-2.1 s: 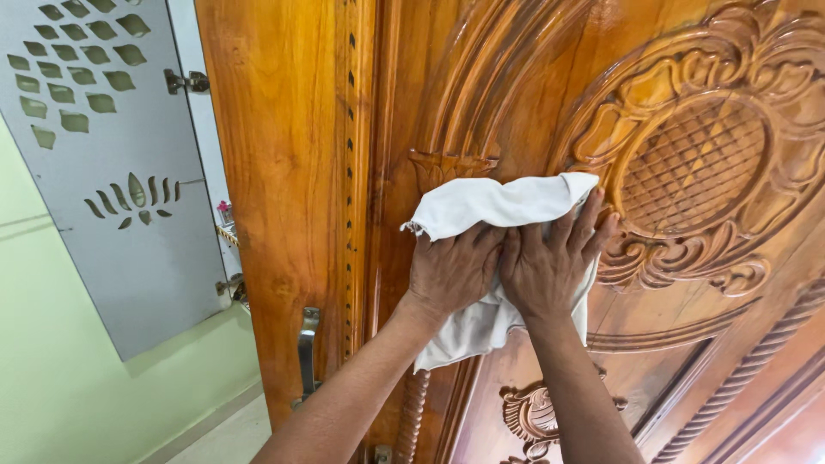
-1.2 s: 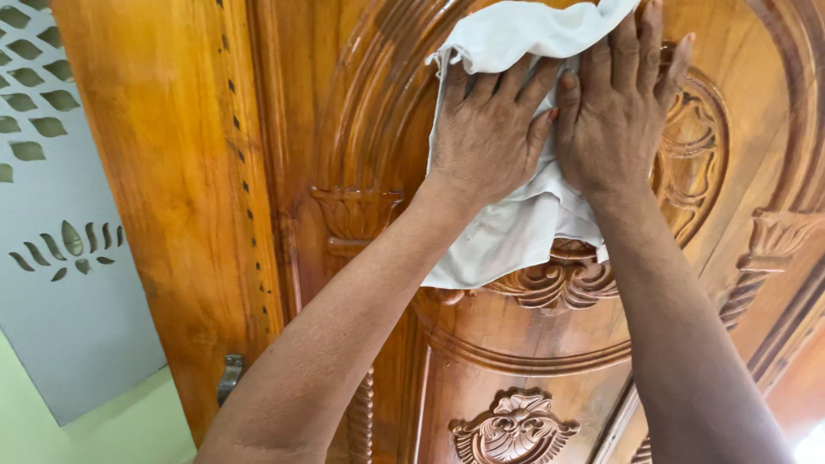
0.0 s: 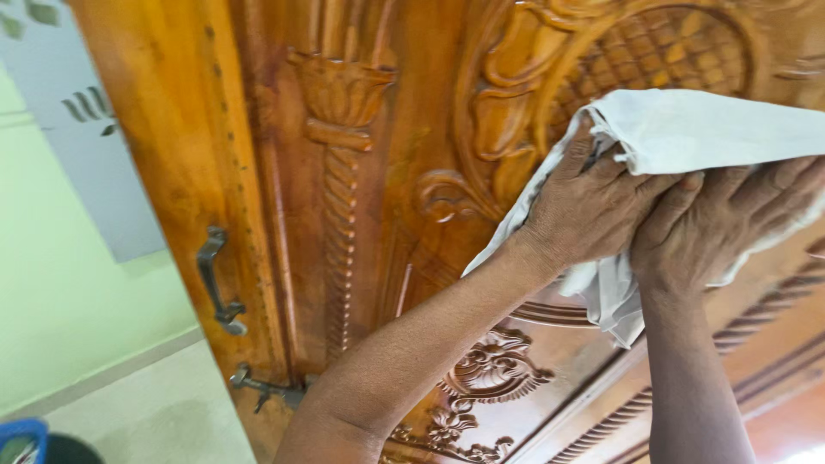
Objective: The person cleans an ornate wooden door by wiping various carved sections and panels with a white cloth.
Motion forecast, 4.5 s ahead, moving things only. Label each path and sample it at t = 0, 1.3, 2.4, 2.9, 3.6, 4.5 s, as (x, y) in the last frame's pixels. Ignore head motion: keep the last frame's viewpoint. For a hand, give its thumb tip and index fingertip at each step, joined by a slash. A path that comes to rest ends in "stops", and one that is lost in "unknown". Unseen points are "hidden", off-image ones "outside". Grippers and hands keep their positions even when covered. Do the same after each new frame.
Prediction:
white cleaning cloth: (638, 193) (420, 272) (794, 215) outside outside outside
left hand: (662, 200)/(689, 148) (427, 254)/(395, 214) (808, 188)/outside outside outside outside
right hand: (694, 179)/(771, 132) (431, 280)/(439, 244) (824, 188)/outside outside outside outside

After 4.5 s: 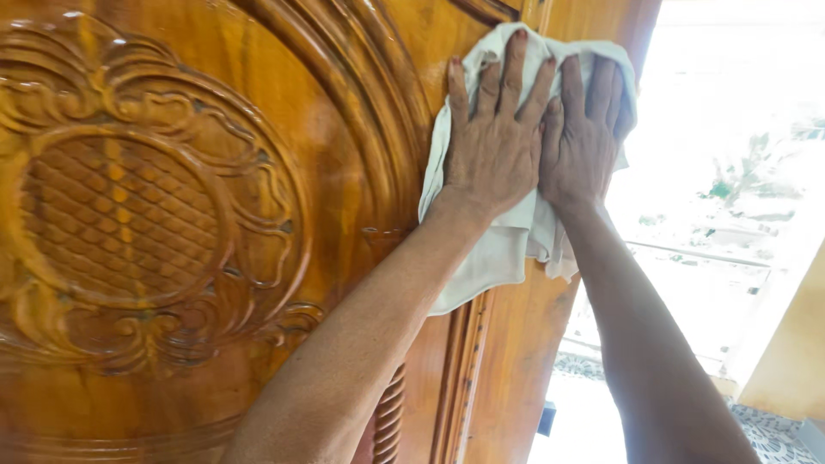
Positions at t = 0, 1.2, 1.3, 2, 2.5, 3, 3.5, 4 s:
white cleaning cloth: (526, 161) (469, 259) (478, 249) (444, 310) (373, 333) (394, 387) (479, 300) (473, 399)
left hand: (540, 125)/(549, 59) (416, 273)/(386, 233) (427, 300)/(397, 261) (419, 315)/(401, 278) (310, 367)/(310, 334) (392, 391)/(372, 345) (486, 297)/(485, 250) (501, 404)/(505, 370)
right hand: (556, 104)/(572, 58) (477, 214)/(477, 171) (468, 213)/(470, 172) (420, 302)/(427, 263) (327, 332)/(328, 289) (398, 385)/(400, 344) (497, 285)/(505, 246) (504, 392)/(516, 361)

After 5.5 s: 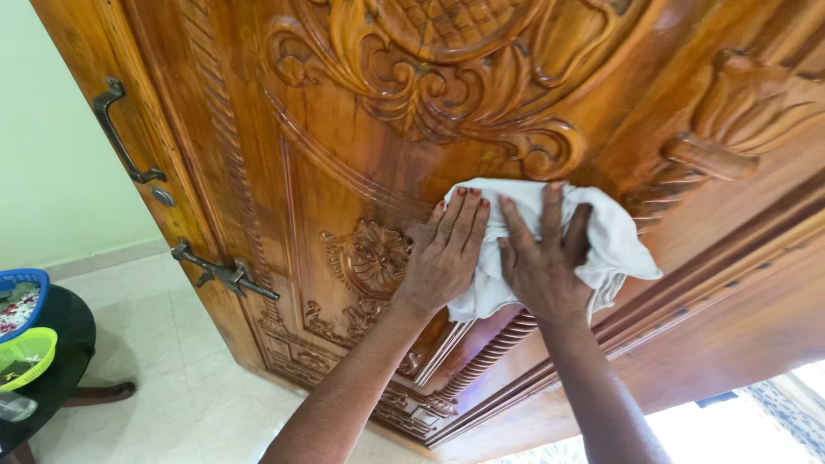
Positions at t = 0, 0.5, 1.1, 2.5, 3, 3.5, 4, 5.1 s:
white cleaning cloth: (541, 245) (449, 286) (451, 238) (385, 281) (445, 313) (509, 329) (496, 385) (528, 396)
left hand: (473, 238)/(482, 202) (398, 284)/(407, 252) (398, 260)/(397, 231) (377, 278)/(379, 250) (443, 312)/(459, 290) (503, 331)/(527, 315) (470, 393)/(489, 380) (519, 406)/(552, 408)
right hand: (502, 239)/(508, 202) (445, 294)/(433, 272) (435, 223)/(431, 195) (411, 302)/(423, 283) (460, 321)/(466, 312) (515, 339)/(536, 327) (509, 390)/(520, 379) (555, 410)/(571, 422)

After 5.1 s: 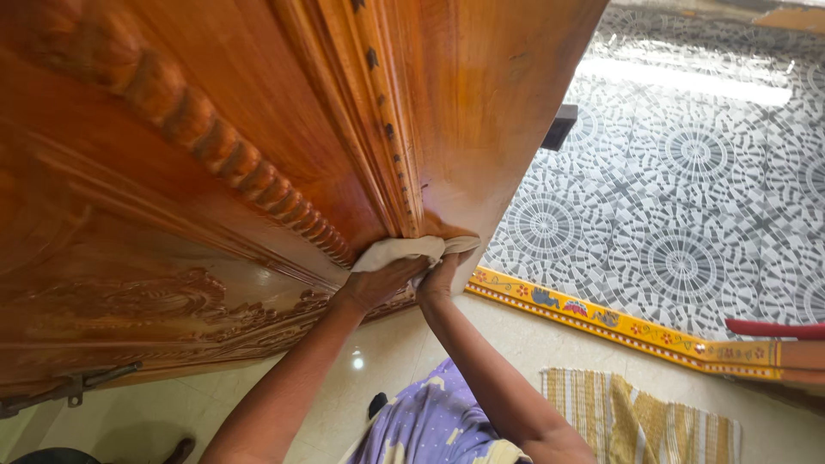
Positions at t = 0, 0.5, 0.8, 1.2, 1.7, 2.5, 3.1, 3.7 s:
white cleaning cloth: (415, 255) (319, 236) (282, 261) (173, 267) (85, 306) (57, 349) (7, 383) outside
left hand: (407, 275)/(433, 256) (318, 274)/(316, 258) (279, 290)/(272, 273) (182, 292)/(156, 276) (88, 316)/(77, 305) (22, 390)/(15, 370) (10, 398)/outside outside
right hand: (448, 246)/(474, 238) (326, 256)/(309, 224) (299, 257)/(270, 244) (178, 263)/(115, 253) (106, 305)/(34, 305) (101, 347)/(61, 353) (22, 376)/outside outside

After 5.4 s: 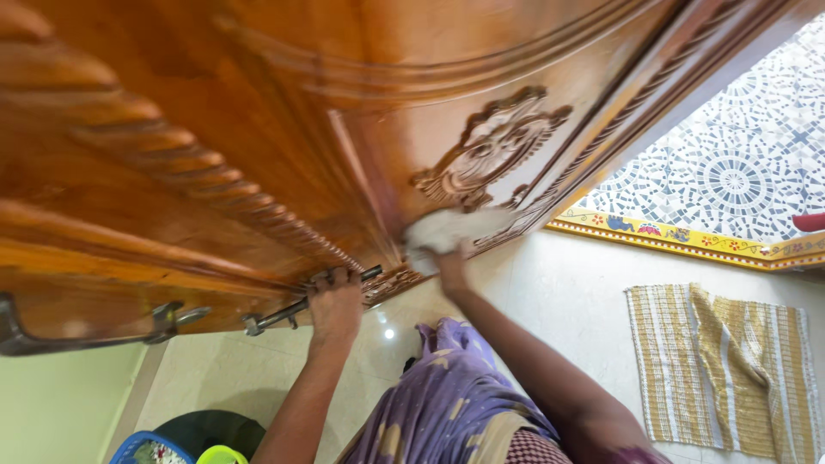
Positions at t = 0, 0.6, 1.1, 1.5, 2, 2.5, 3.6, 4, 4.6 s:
white cleaning cloth: (451, 235) (474, 228) (472, 227) (527, 205) (582, 176) (523, 260) (476, 246) (384, 137) hidden
left hand: (349, 287)/(348, 272) (363, 286)/(352, 279) (349, 285)/(350, 277) (349, 289)/(346, 281) (344, 284)/(342, 272) (352, 287)/(342, 279) (379, 262)/(379, 225) unknown
right hand: (429, 260)/(421, 245) (487, 220)/(495, 208) (459, 222)/(476, 216) (517, 198)/(521, 204) (604, 160)/(605, 159) (520, 232)/(518, 224) (577, 219)/(569, 199) outside unknown

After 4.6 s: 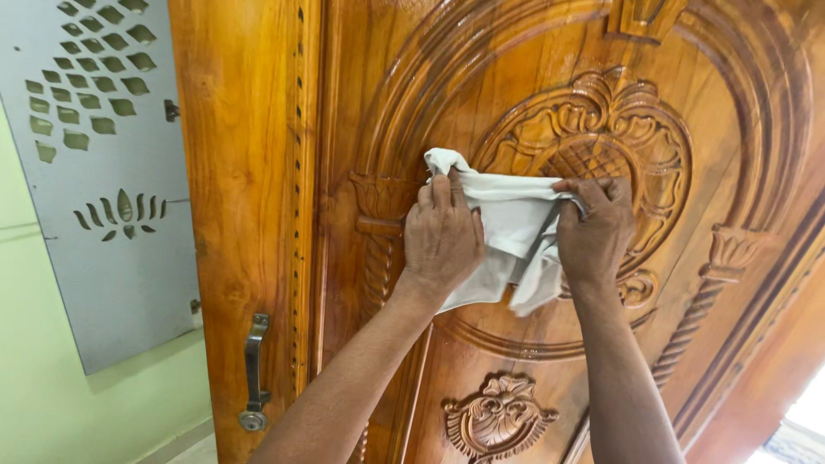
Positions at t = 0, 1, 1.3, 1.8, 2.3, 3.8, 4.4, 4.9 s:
white cleaning cloth: (503, 232) (516, 173) (536, 183) (515, 168) (533, 152) (401, 139) (349, 66) (289, 62)
left hand: (479, 214)/(449, 169) (511, 146)/(522, 112) (491, 172)/(481, 132) (443, 143)/(445, 108) (516, 165)/(510, 115) (366, 156)/(346, 105) (319, 64)/(286, 8) (254, 59)/(220, 5)
right hand: (570, 202)/(562, 183) (519, 153)/(550, 105) (519, 152)/(547, 106) (520, 155)/(549, 120) (520, 149)/(523, 107) (369, 138)/(355, 92) (326, 59)/outside (256, 52)/outside

